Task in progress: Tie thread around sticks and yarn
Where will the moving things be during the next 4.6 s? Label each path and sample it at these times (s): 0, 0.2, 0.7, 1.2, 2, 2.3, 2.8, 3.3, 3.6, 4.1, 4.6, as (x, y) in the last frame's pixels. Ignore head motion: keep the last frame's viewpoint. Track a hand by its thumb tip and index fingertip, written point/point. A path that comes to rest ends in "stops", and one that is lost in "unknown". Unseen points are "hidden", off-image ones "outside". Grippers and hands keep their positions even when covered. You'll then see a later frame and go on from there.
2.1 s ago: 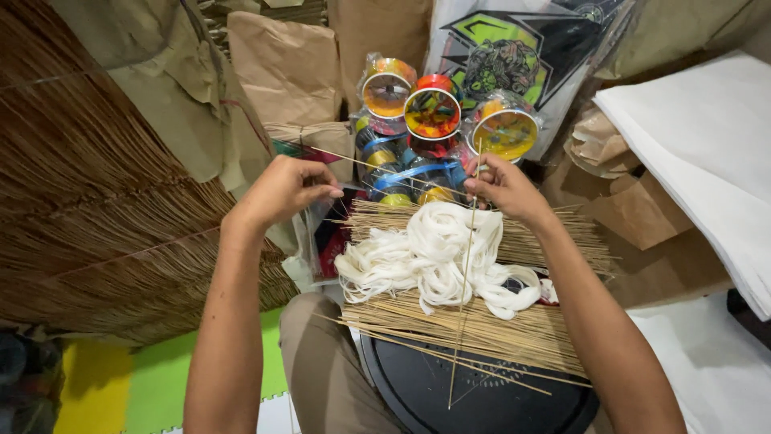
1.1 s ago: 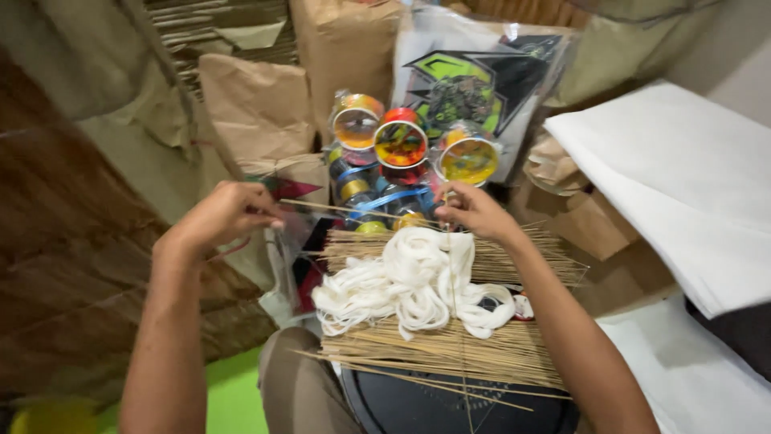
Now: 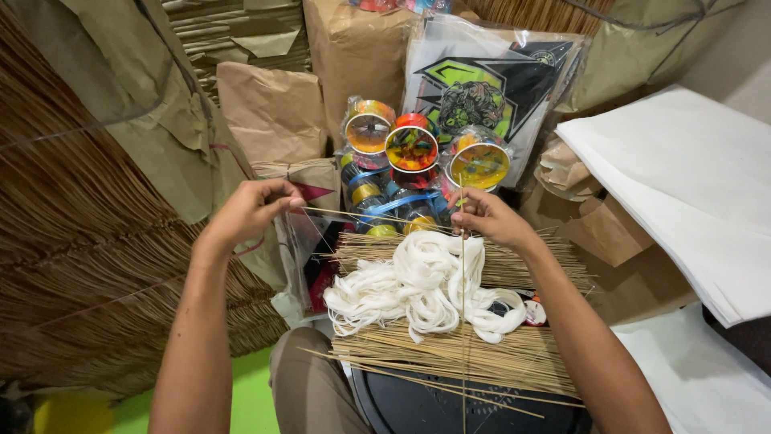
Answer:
crossed bamboo kite frame with thread: (463, 244) (464, 244) (463, 244) (463, 241) (464, 239) (465, 238) (464, 237) (464, 235) (468, 222) (468, 221) (476, 234)
left hand: (301, 203)/(302, 206) (303, 203)/(304, 206) (296, 201)/(298, 204) (295, 206)/(297, 210) (301, 216)/(303, 215) (301, 218)/(302, 217) (299, 215)/(303, 215) (298, 214)/(302, 212) (291, 211)/(295, 210) (283, 203)/(288, 205) (294, 213)/(298, 213)
right hand: (454, 217)/(448, 203) (456, 215)/(451, 202) (456, 214)/(450, 200) (453, 212)/(449, 199) (454, 210)/(453, 198) (455, 209)/(454, 197) (456, 209)/(454, 196) (455, 207)/(452, 190) (458, 193)/(458, 174) (454, 191)/(457, 173) (446, 180)/(486, 133)

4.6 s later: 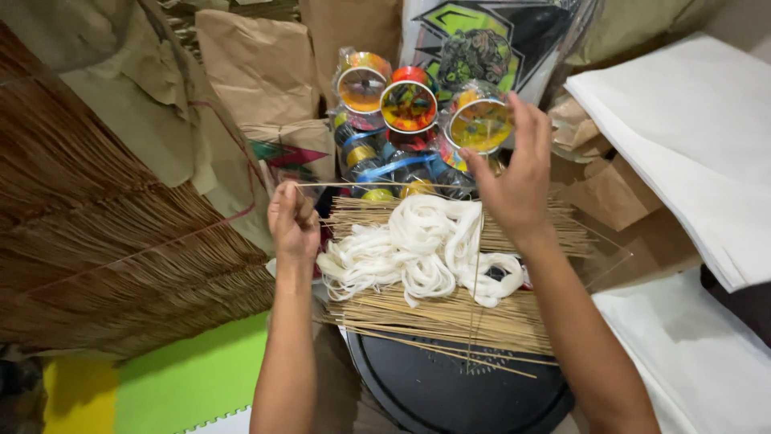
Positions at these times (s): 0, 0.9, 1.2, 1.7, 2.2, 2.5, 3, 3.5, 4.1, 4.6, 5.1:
crossed bamboo kite frame with thread: (482, 207) (454, 200) (456, 201) (450, 201) stops
left hand: (289, 186)/(293, 185) (286, 193)/(292, 189) (285, 194)/(292, 191) (289, 195)/(297, 193) (299, 203)/(305, 196) (302, 209)/(308, 204) (291, 207)/(300, 191) (294, 206)/(299, 190) (296, 210)/(303, 208) (299, 213)/(305, 210) (301, 215)/(306, 215)
right hand: (455, 151)/(501, 98) (297, 190)/(289, 186) (303, 189)/(294, 187) (300, 192)/(289, 186) (302, 195)/(288, 190) (302, 198)/(291, 194) (300, 200)/(294, 199) (300, 201)/(293, 199) (300, 202)/(292, 201) (301, 203)/(293, 201) (300, 210)/(291, 206)

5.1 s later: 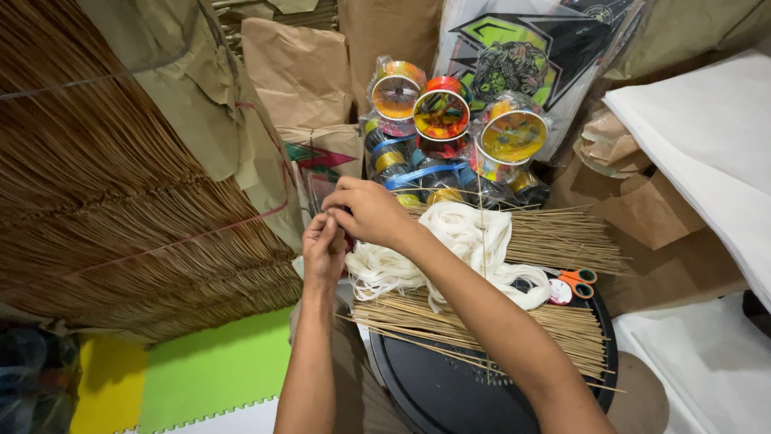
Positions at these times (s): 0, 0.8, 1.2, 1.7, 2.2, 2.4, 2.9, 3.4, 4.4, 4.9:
crossed bamboo kite frame with thread: (481, 212) (483, 211) (489, 211) (489, 210) (504, 211) (503, 212) (499, 217) (495, 217) stops
left hand: (331, 218)/(336, 219) (325, 216)/(334, 210) (326, 209)/(331, 206) (325, 207)/(327, 204) (340, 208)/(342, 207) (341, 209)/(344, 208) (353, 181)/(350, 176) (331, 162)/(329, 161) (315, 168)/(317, 168) (316, 182)/(318, 180)
right hand: (332, 213)/(323, 209) (332, 212)/(327, 210) (339, 209)/(331, 207) (478, 122)/(494, 102) (500, 162)/(493, 171) (498, 163)/(493, 171) (492, 169)/(486, 177) (486, 171)/(480, 179) stops

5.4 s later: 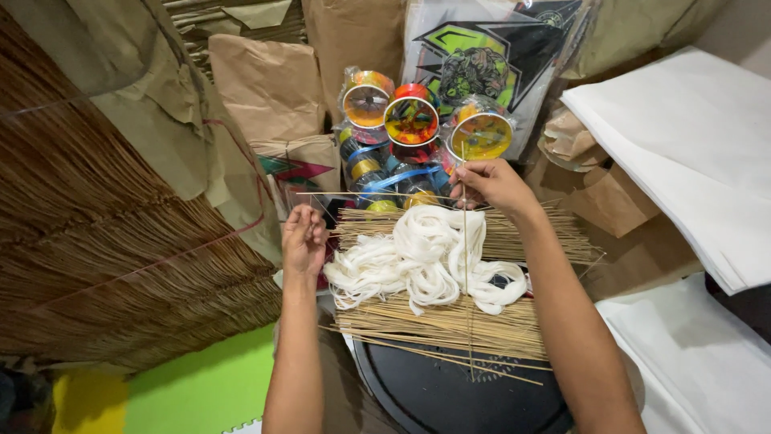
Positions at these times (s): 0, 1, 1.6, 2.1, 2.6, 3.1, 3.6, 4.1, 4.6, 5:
crossed bamboo kite frame with thread: (465, 215) (495, 226) (491, 227) (489, 229) (489, 229) (489, 234) (483, 234) (483, 222) (490, 223) (488, 227)
left hand: (306, 209)/(309, 208) (329, 193)/(340, 193) (322, 183)/(330, 184) (317, 186)/(325, 182) (313, 196)/(321, 195) (328, 172)/(336, 176) (326, 176)/(334, 181) (318, 180)/(326, 184) (310, 189)/(319, 193) (314, 188)/(321, 192)
right hand: (455, 171)/(450, 181) (490, 202)/(491, 192) (486, 207)/(487, 197) (485, 207)/(485, 197) (485, 207)/(485, 198) (481, 214)/(481, 204) (423, 184)/(437, 158) (342, 199)/(336, 194) (351, 204)/(344, 199) (349, 208)/(341, 204)

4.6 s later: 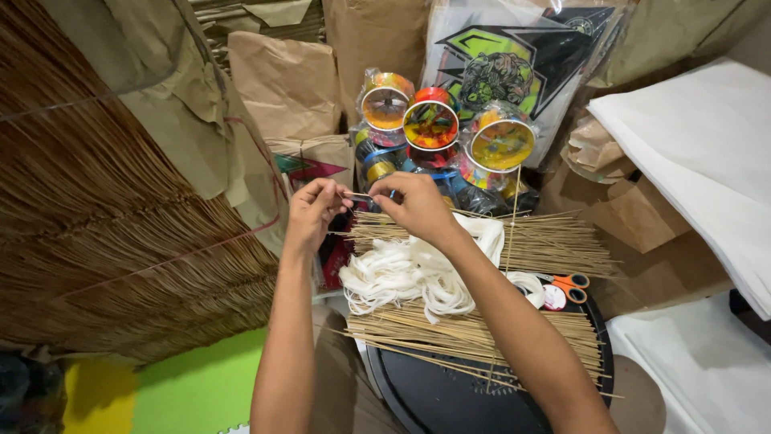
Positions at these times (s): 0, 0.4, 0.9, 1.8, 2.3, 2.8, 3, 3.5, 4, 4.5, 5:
left hand: (334, 184)/(342, 188) (337, 183)/(344, 187) (328, 187)/(337, 191) (328, 193)/(338, 197) (338, 204)/(347, 209) (349, 223)/(357, 227) (351, 218)/(357, 212) (356, 214)/(354, 200) (353, 213)/(357, 204) (352, 216)/(353, 214) (354, 224)/(354, 222)
right hand: (375, 200)/(368, 194) (373, 204)/(365, 199) (363, 205)/(360, 198) (359, 207)/(353, 200) (359, 204)/(353, 199) (355, 210)/(347, 207) stops

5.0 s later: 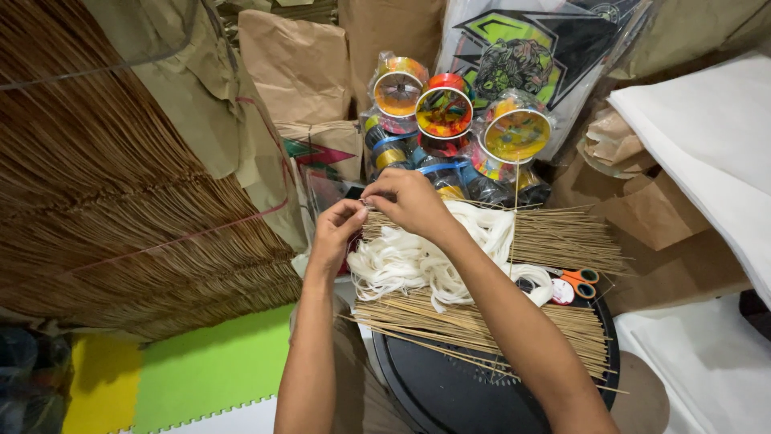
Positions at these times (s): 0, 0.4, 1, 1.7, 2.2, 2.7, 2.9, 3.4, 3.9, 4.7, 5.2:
left hand: (366, 211)/(366, 210) (371, 217)/(371, 217) (372, 226)/(372, 223) (369, 213)/(370, 209) (353, 202)/(353, 190) (348, 211)/(325, 202) (362, 198)/(350, 178) (379, 202)/(381, 193) (367, 200)/(372, 200) (367, 206)/(371, 202) (361, 203)/(365, 198)

